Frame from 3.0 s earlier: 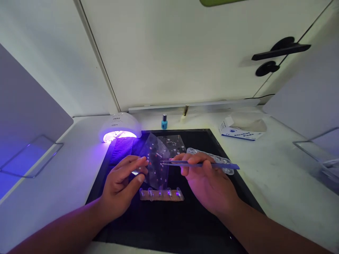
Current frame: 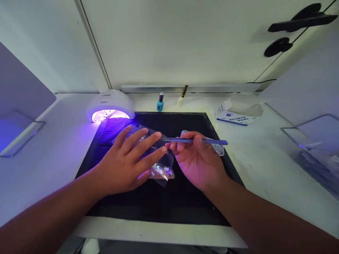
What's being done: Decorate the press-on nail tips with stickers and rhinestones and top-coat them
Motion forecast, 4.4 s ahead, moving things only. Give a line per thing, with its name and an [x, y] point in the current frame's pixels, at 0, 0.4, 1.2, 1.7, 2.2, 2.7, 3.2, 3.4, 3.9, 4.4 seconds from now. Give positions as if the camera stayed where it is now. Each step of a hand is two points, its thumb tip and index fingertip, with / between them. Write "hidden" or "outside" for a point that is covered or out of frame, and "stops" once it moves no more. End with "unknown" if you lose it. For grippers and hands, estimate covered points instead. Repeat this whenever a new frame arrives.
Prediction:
blue tweezers: [193, 141] [204, 141] [204, 138] [206, 137] [204, 137] [207, 138] [209, 136] [212, 135] stops
clear Hello Kitty sticker sheet: [155, 158] [153, 154] [158, 153] [159, 153] [161, 153] [159, 153] [162, 150] stops
left hand: [179, 167]/[193, 151] [171, 167]/[174, 125] [171, 170]/[175, 138] [171, 170]/[176, 144] [170, 169]/[177, 147] [173, 167]/[177, 144] [174, 169]/[177, 144] [175, 169]/[178, 145] [174, 167]/[177, 144] [173, 168]/[178, 148]
right hand: [228, 136]/[217, 137] [236, 137]/[225, 138] [234, 134]/[225, 135] [236, 135]/[226, 135] [237, 136]/[226, 137] [237, 135]/[225, 138] [237, 133]/[225, 134] [239, 132]/[225, 134] [238, 131]/[226, 134] [236, 132]/[227, 133]

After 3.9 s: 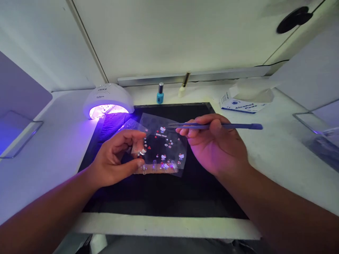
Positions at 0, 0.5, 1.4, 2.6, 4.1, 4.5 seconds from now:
blue tweezers: [213, 126] [214, 126] [209, 132] [210, 147] [211, 159] [207, 165]
clear Hello Kitty sticker sheet: [160, 145] [160, 144] [157, 142] [153, 139] [154, 134] [154, 134]
left hand: [175, 162]/[177, 138] [175, 164]/[178, 142] [173, 160]/[177, 140] [171, 150]/[171, 137] [172, 146]/[168, 135] [175, 149]/[177, 141]
right hand: [245, 119]/[230, 123] [242, 119]/[231, 123] [241, 128]/[227, 131] [227, 150]/[213, 146] [229, 158]/[211, 151] [226, 165]/[206, 157]

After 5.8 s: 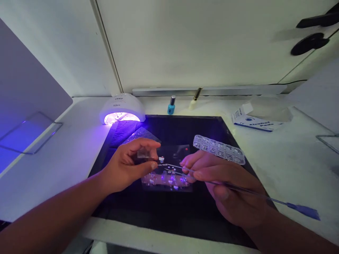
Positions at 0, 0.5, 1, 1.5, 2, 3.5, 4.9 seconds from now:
blue tweezers: [232, 188] [240, 189] [235, 193] [235, 191] [235, 189] [237, 190] [226, 167]
clear Hello Kitty sticker sheet: [167, 167] [176, 171] [173, 177] [173, 175] [176, 176] [175, 180] [164, 167]
small white character sticker: [162, 159] [168, 168] hidden hidden hidden [174, 182] [173, 176]
left hand: [189, 166]/[190, 148] [192, 173]/[198, 161] [195, 182]/[199, 172] [194, 181]/[202, 178] [196, 180]/[202, 175] [196, 183]/[201, 176] [183, 160]/[182, 153]
right hand: [248, 195]/[228, 180] [251, 194]/[228, 181] [253, 197]/[226, 188] [251, 195]/[226, 190] [251, 189]/[229, 188] [244, 189]/[225, 179] [241, 162]/[231, 165]

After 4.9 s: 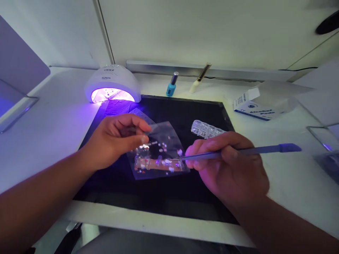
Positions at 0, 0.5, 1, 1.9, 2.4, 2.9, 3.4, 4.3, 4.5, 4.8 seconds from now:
blue tweezers: [233, 153] [242, 156] [229, 148] [227, 142] [230, 142] [231, 149] [238, 158] stops
clear Hello Kitty sticker sheet: [157, 150] [130, 127] [137, 130] [155, 126] stops
small white character sticker: [167, 162] [162, 162] [182, 164] [194, 165] [196, 164] [191, 167] [189, 166] [187, 166] hidden hidden
left hand: [180, 143]/[179, 135] [165, 118]/[162, 116] [165, 119]/[164, 108] [205, 172]/[217, 158] [204, 166]/[214, 161] [200, 169]/[212, 149] [206, 162]/[210, 156] [200, 175]/[209, 178] [201, 175]/[212, 176] [199, 175]/[212, 175]
right hand: [253, 147]/[241, 150] [263, 146]/[254, 152] [246, 146]/[242, 148] [251, 141]/[246, 144] [251, 143]/[248, 145] [243, 150]/[239, 151] [242, 151]/[238, 154] [240, 152]/[236, 155] stops

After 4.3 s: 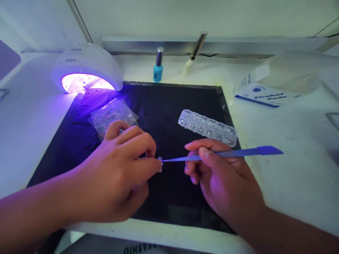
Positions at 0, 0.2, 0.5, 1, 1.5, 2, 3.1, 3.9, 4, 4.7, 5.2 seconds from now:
blue tweezers: [221, 155] [221, 155] [221, 155] [224, 149] [240, 135] [252, 130] [251, 125] [209, 140] stops
left hand: [172, 174]/[182, 177] [174, 174]/[188, 174] [173, 173]/[190, 173] [175, 172]/[193, 172] [184, 160]/[192, 170] [182, 160]/[196, 171] [174, 142]/[183, 149] [182, 158]/[183, 160] [185, 160]/[183, 161] [188, 168]/[190, 162] [188, 168]/[190, 163]
right hand: [223, 147]/[218, 151] [223, 147]/[216, 150] [224, 147]/[216, 150] [229, 140]/[225, 146] [257, 125]/[252, 131] [269, 119]/[263, 125] [279, 113]/[272, 119] [220, 140]/[220, 149] [221, 141]/[220, 149] [219, 142]/[217, 151] [218, 142]/[216, 152]

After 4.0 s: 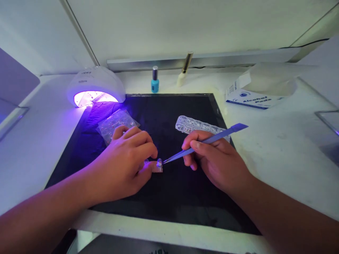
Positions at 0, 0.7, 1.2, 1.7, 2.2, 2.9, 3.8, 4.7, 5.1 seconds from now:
left hand: [185, 161]/[184, 163] [188, 169]/[190, 164] [188, 169]/[190, 165] [188, 168]/[190, 165] [188, 169]/[190, 166] [188, 168]/[190, 165] [188, 169]/[190, 166] [189, 171]/[193, 164] [188, 166]/[184, 172]

